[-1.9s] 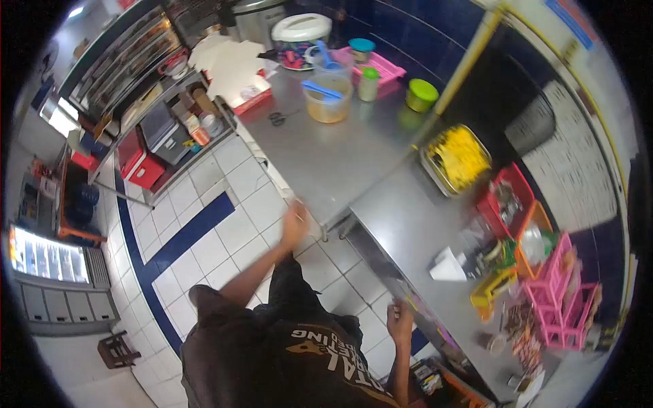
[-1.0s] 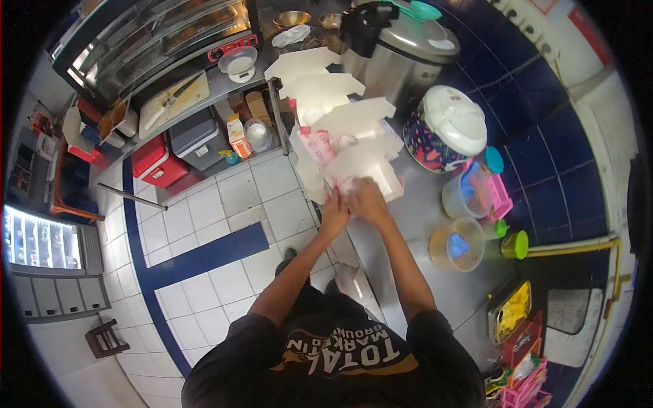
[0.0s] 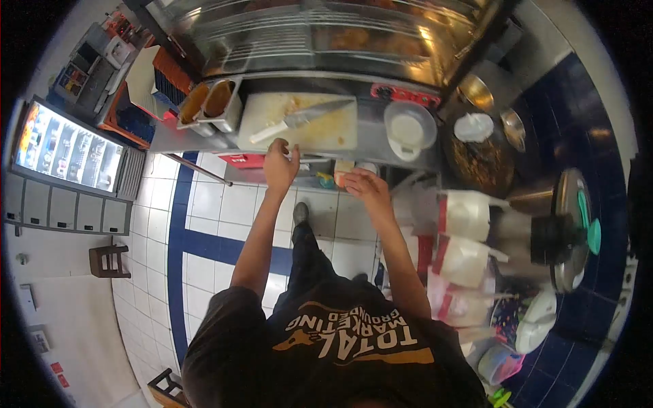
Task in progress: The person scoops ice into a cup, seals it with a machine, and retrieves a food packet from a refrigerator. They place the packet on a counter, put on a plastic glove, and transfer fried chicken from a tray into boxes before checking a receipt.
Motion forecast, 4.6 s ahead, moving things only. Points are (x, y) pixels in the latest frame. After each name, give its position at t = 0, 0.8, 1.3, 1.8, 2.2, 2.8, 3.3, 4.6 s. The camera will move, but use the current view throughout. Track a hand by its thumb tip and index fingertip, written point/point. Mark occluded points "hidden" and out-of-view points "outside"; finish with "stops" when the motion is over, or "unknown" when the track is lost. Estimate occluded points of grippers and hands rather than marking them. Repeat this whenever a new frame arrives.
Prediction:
clear plastic glove: hidden (302, 75) (361, 82) (408, 99) (412, 114) (418, 128) (447, 127) (451, 72)
sliding glass warmer door: (377, 43) (377, 43) (377, 43) (377, 43) (377, 43) (377, 43) (377, 43) (396, 18)
left hand: (298, 149)/(291, 148) (299, 105)/(298, 102) (347, 122)/(353, 115) (389, 137)/(392, 131) (404, 155)/(407, 149) (405, 166)/(412, 160) (417, 97)/(416, 91) (423, 122)/(425, 115)
right hand: (360, 175)/(352, 172) (320, 67)/(303, 68) (376, 77)/(367, 76) (425, 102)/(411, 98) (422, 119)/(415, 114) (421, 128)/(414, 124) (479, 136)/(448, 112) (454, 51)/(463, 50)

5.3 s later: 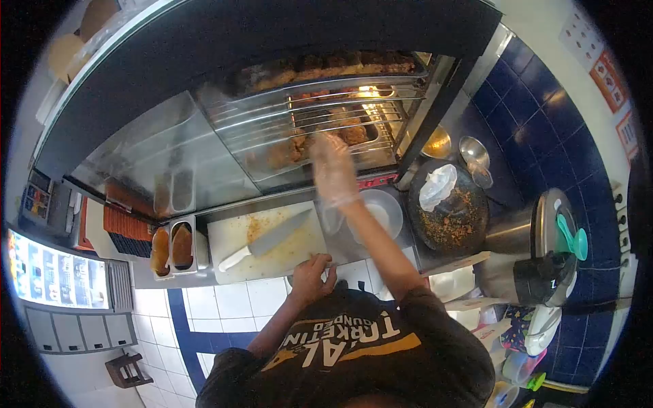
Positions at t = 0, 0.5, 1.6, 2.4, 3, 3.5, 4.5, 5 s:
clear plastic glove: (334, 173) (386, 149) (399, 180) (470, 276) (417, 144) (497, 271) (404, 166) (449, 198)
sliding glass warmer door: (255, 138) (170, 159) stops
metal tray of fried chicken: (326, 102) (303, 117) (331, 151) (327, 158) (321, 162) (331, 149) (318, 160) (324, 150)
fried chicken piece: hidden hidden (383, 134) (458, 278) hidden hidden hidden (461, 275)
fried chicken piece: hidden hidden hidden (380, 127) (376, 137) (485, 227) (472, 301) (469, 313)
fried chicken piece: hidden hidden hidden (354, 121) (354, 121) (354, 121) (365, 138) (393, 154)
left hand: (332, 266)/(328, 260) (317, 221)/(315, 219) (288, 188)/(291, 189) (284, 190)/(287, 183) (283, 194)/(287, 189) (282, 189)/(289, 182) (282, 190)/(287, 186) (278, 191)/(286, 189)
right hand: (324, 145)/(327, 133) (370, 136)/(371, 136) (381, 179)/(385, 154) (462, 266)/(467, 268) (387, 133)/(395, 119) (482, 240)/(500, 226) (377, 155)/(386, 125) (435, 171)/(436, 160)

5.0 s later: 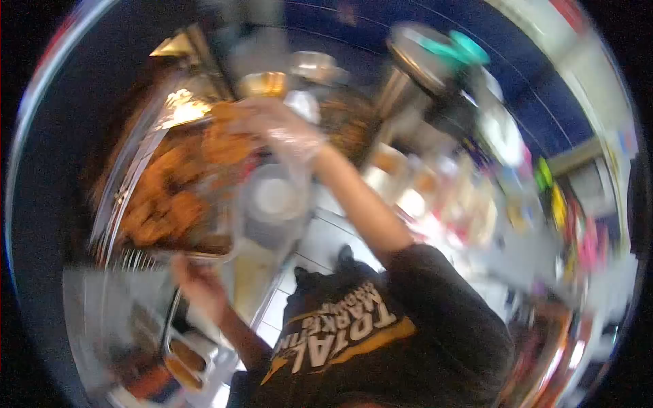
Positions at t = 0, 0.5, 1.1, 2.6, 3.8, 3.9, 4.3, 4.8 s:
clear plastic glove: (281, 130) (501, 193) (236, 160) (518, 220) (285, 249) (272, 270) (246, 286) (231, 315)
metal tray of fried chicken: (184, 189) (174, 181) (182, 198) (151, 180) (143, 182) stops
fried chicken piece: (227, 138) (492, 175) hidden (455, 184) stops
left hand: (175, 259)/(179, 251) (173, 253)/(177, 243) (175, 250)/(174, 240) (155, 245)/(156, 239) (237, 226)/(230, 218) (250, 275)/(250, 274) (225, 292)/(224, 291) (229, 326)/(220, 325)
right hand: (241, 127)/(244, 114) (489, 180)/(494, 175) (226, 151)/(222, 129) (507, 208)/(510, 220) (266, 221)/(256, 238) (249, 258)/(247, 272) (255, 279)/(248, 274) (245, 310)/(233, 305)

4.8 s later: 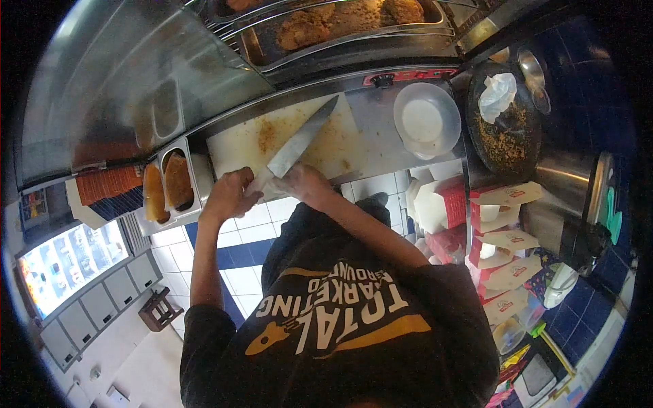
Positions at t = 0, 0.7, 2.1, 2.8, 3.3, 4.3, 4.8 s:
red and white takeaway box with wrapped rice: (506, 307) (506, 307) (506, 307) (506, 307) (506, 307) (491, 307) (493, 309)
sliding glass warmer door: (138, 87) (138, 87) (137, 79) (261, 40) (552, 131) stops
fried chicken drumstick: hidden hidden hidden hidden (506, 315) (499, 299) (500, 298)
left hand: (258, 195)/(249, 185) (223, 88)/(206, 65) (94, 171)/(83, 171) (162, 96)/(159, 82) (344, 58)/(311, 48) (506, 284)/(512, 278) (526, 210)/(519, 195)
right hand: (286, 189)/(279, 174) (335, 171)/(335, 160) (202, 9)/(193, 4) (457, 265)/(462, 255) (481, 341)/(483, 339) (505, 306)/(512, 302) (507, 303)/(518, 299)

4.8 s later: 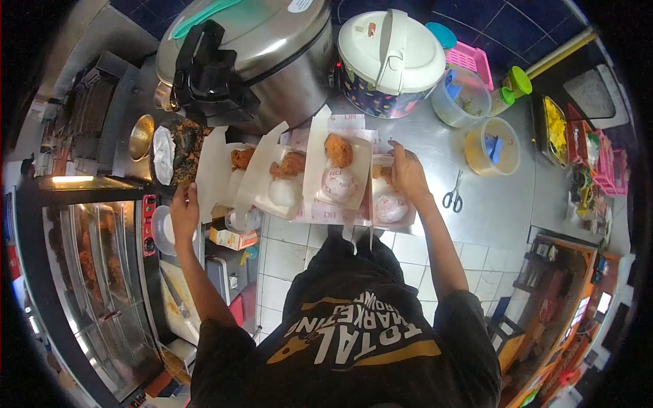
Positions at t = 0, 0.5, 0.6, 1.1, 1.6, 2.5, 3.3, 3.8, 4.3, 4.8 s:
red and white takeaway box with wrapped rice: (391, 192) (394, 192) (395, 192) (394, 193) (401, 211) (512, 241) (551, 200) stops
red and white takeaway box with wrapped rice: (342, 170) (342, 170) (342, 170) (342, 170) (341, 178) (385, 210) (549, 200) (563, 196) stops
fried chicken piece: (339, 150) (339, 150) (339, 150) (339, 150) (340, 157) (381, 181) (542, 182) hidden hidden hidden
fried chicken drumstick: (383, 172) (391, 176) (392, 176) (392, 175) (400, 194) (515, 229) (554, 190) stops
left hand: (192, 186)/(191, 184) (196, 171)/(215, 171) (200, 167)/(217, 169) (301, 251)/(300, 245) (337, 212)/(337, 203) (364, 243)/(363, 237) (538, 217)/(530, 208) (561, 244)/(561, 241) (568, 229)/(569, 222) (568, 231)/(569, 222)
right hand: (393, 165)/(394, 142) (418, 195)/(431, 184) (413, 211)/(424, 203) (411, 220)/(414, 221) (419, 238)/(414, 236) (519, 264)/(512, 257) (572, 222)/(572, 219) (577, 222)/(579, 212) (573, 230)/(573, 225) (573, 230)/(573, 225)

